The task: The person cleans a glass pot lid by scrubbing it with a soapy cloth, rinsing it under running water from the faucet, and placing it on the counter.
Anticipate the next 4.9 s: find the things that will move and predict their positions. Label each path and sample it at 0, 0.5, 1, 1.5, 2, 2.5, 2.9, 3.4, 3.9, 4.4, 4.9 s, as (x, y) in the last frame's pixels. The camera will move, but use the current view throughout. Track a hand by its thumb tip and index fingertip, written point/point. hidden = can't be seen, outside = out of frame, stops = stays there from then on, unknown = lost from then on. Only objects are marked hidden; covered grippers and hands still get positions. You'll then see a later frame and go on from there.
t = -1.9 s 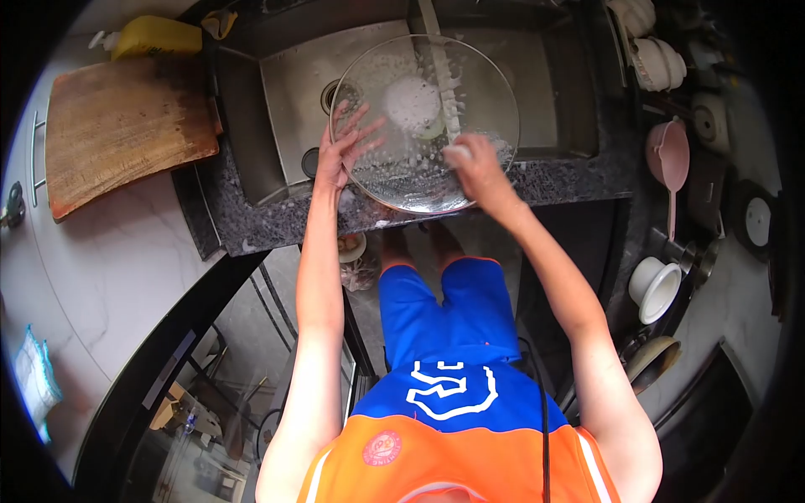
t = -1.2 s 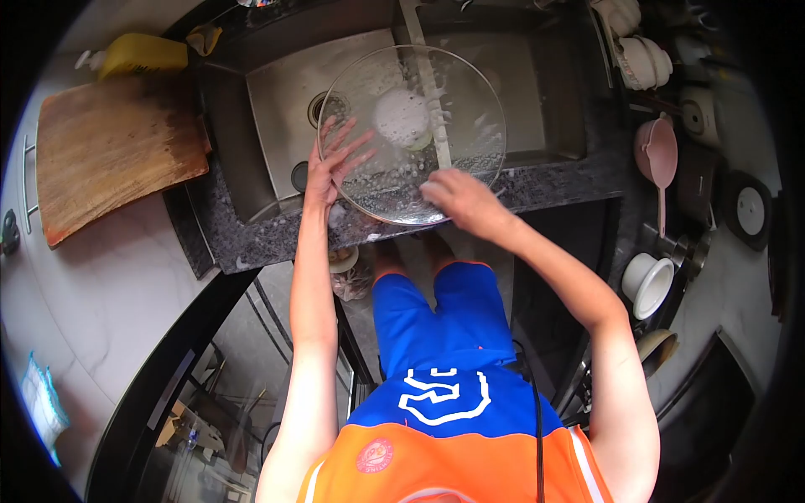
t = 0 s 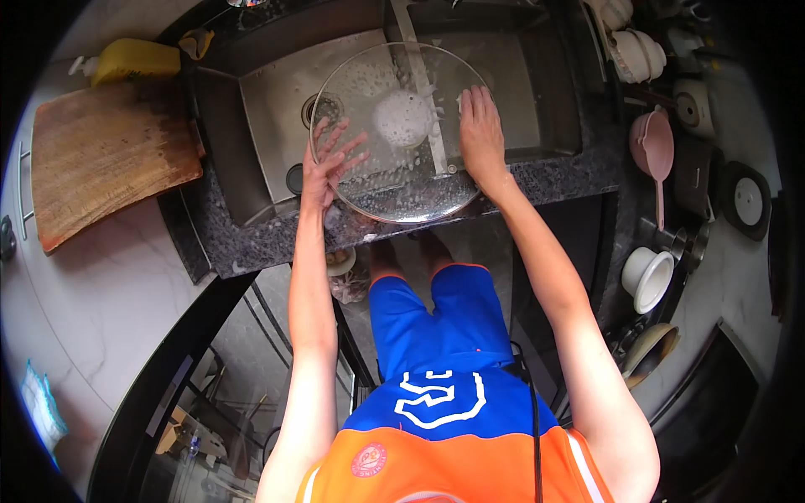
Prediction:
soapy white cloth: (468, 103) (457, 95) (457, 97) (461, 103) (456, 113) (450, 106) (463, 110) (426, 68) (340, 93) (330, 114) (380, 168)
right hand: (471, 125)/(468, 95) (461, 117)/(459, 86) (462, 124)/(453, 90) (459, 120)/(458, 91) (449, 110)/(457, 110) (462, 125)/(451, 101) (469, 127)/(461, 98) (425, 84)/(417, 56) (345, 109)/(335, 84) (340, 127)/(325, 105) (401, 181)/(377, 158)

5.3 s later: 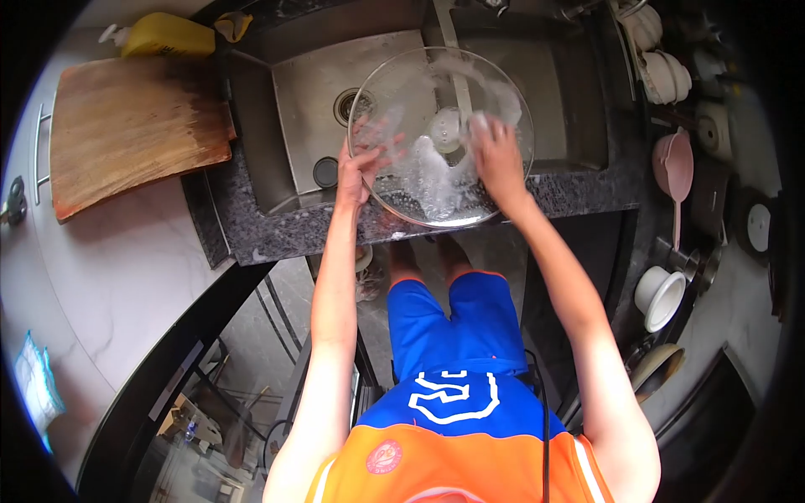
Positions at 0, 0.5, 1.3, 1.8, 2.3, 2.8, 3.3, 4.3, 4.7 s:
glass pot lid: (440, 137) (358, 134) (239, 96) (296, 111) (405, 98) (460, 109) (457, 117) stops
soapy white cloth: (481, 130) (482, 163) (302, 192) (354, 124) (486, 145) (552, 141) (557, 138) (496, 100) (509, 99)
left hand: (379, 154)/(370, 117) (285, 191)/(262, 129) (207, 100)/(180, 54) (233, 103)/(229, 90) (303, 101)/(327, 116) (356, 119)/(382, 144) (360, 137)/(385, 159) (367, 112)/(375, 131) (369, 111)/(375, 129)
right hand: (482, 146)/(476, 118) (484, 156)/(474, 128) (292, 191)/(271, 160) (335, 116)/(328, 106) (488, 118)/(472, 100) (543, 121)/(522, 126) (552, 126)/(535, 123) (490, 93)/(499, 94) (506, 101)/(509, 86)

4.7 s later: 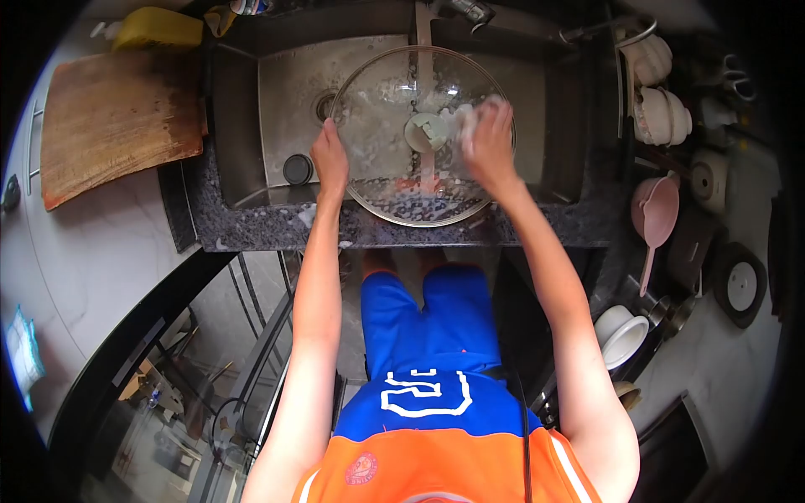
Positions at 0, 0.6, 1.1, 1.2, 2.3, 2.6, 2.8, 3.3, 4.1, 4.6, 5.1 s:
glass pot lid: (423, 136) (421, 135) (423, 141) (423, 141) (428, 138) (423, 139) (424, 138) (422, 139) (414, 142) (407, 145) (411, 150)
soapy white cloth: (470, 123) (472, 81) (495, 97) (492, 150) (454, 84) (451, 61) (436, 102) (418, 57) (385, 62) (375, 66) (384, 74)
left hand: (330, 121)/(337, 138) (328, 121)/(336, 143) (330, 124)/(336, 148) (332, 127)/(338, 144) (450, 177)/(415, 110) (450, 176)/(414, 109) (449, 176)/(415, 108) (449, 175)/(414, 112) (441, 171)/(411, 121) (434, 165)/(408, 128) (337, 120)/(350, 136)
right hand: (468, 124)/(473, 109) (475, 87)/(473, 69) (495, 111)/(497, 94) (492, 152)/(496, 132) (453, 93)/(451, 78) (450, 65)/(449, 51) (442, 112)/(432, 95) (421, 76)/(408, 61) (389, 69)/(373, 58) (379, 76)/(363, 54) (384, 89)/(374, 64)

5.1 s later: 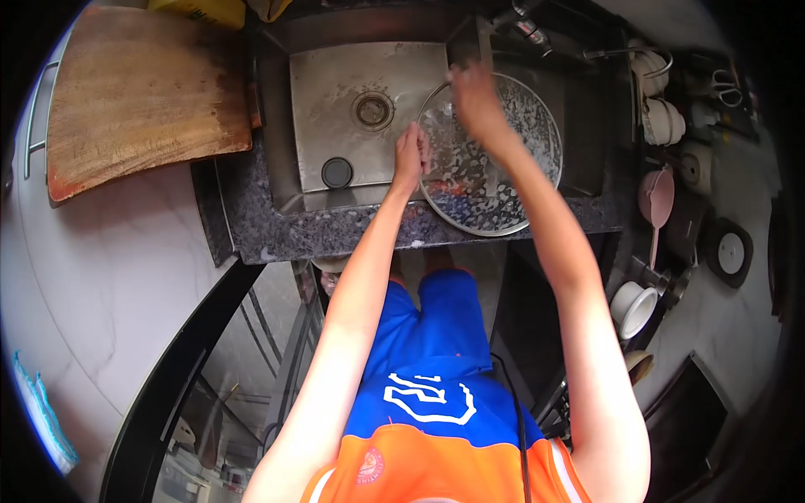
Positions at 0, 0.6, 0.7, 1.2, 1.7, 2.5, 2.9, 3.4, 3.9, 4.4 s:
soapy white cloth: (460, 82) (436, 139) (437, 125) (463, 101) (447, 100) (451, 99) (465, 109) (442, 150) (438, 179) (467, 142)
left hand: (413, 121)/(425, 138) (410, 125)/(425, 143) (409, 122)/(426, 140) (412, 124)/(432, 126) (409, 123)/(433, 121) (410, 120)/(424, 141) (420, 119)/(427, 138) (425, 116)/(429, 135) (424, 116)/(425, 135) (426, 120)/(423, 141)
right hand: (459, 96)/(452, 71) (424, 144)/(431, 130) (426, 132)/(435, 124) (461, 95)/(474, 80) (444, 114)/(443, 94) (447, 114)/(444, 92) (458, 124)/(457, 103) (437, 170)/(434, 144) (436, 201)/(429, 178) (464, 161)/(462, 138)

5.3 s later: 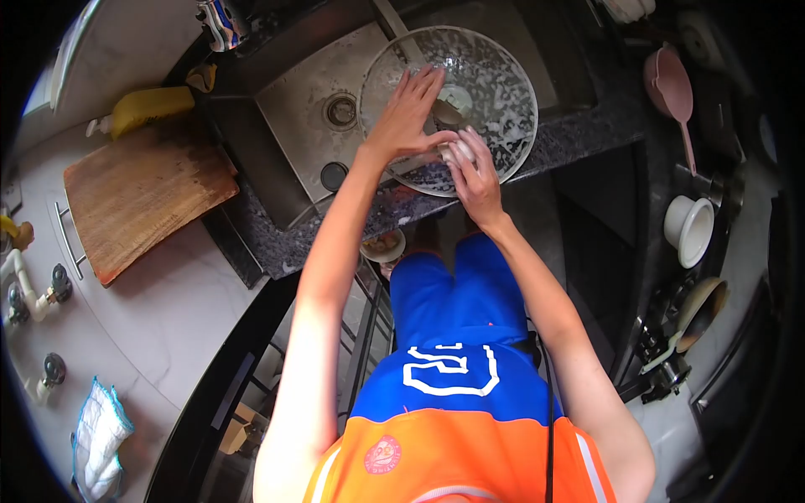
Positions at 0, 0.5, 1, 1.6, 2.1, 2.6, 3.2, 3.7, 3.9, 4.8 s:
glass pot lid: (448, 111) (447, 114) (452, 114) (458, 113) (462, 108) (464, 108) (464, 106) (465, 99) (465, 95) (456, 94)
soapy white cloth: (457, 152) (448, 148) (432, 155) (526, 146) (526, 111) (489, 116) (508, 110) (505, 48) (506, 104) (481, 90)
left hand: (457, 135)/(447, 75) (460, 127)/(466, 75) (457, 112)/(467, 73) (459, 119)/(471, 78) (464, 120)/(471, 73) (464, 121)/(471, 75) (461, 120)/(470, 73) (464, 120)/(468, 74) (467, 121)/(468, 73) (462, 121)/(460, 72)
right hand: (453, 164)/(451, 143) (441, 166)/(439, 146) (433, 168)/(427, 146) (520, 152)/(531, 134) (518, 119)/(529, 102) (484, 128)/(487, 105) (506, 123)/(508, 98) (507, 58)/(504, 35) (508, 104)/(499, 82) (489, 107)/(474, 83)

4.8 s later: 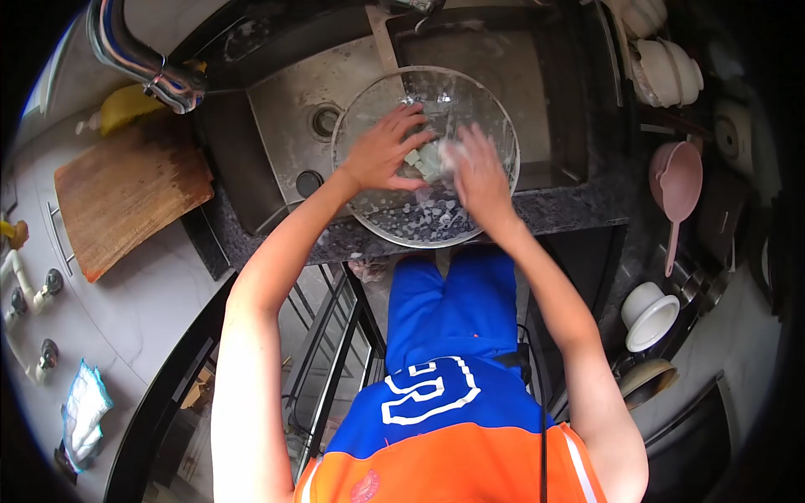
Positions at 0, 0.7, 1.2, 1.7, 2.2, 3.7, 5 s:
soapy white cloth: (454, 153) (435, 131) (411, 105) (369, 93) (380, 103) (391, 88) (504, 155)
left hand: (425, 185)/(435, 132) (422, 186)/(413, 146) (424, 188)/(413, 150) (419, 188)/(398, 157) (423, 189)/(403, 159) (421, 185)/(402, 137) (422, 191)/(406, 152)
right hand: (459, 172)/(448, 146) (441, 146)/(427, 120) (423, 115)/(401, 99) (382, 105)/(359, 91) (383, 112)/(373, 93) (410, 103)/(387, 87) (496, 166)/(503, 139)

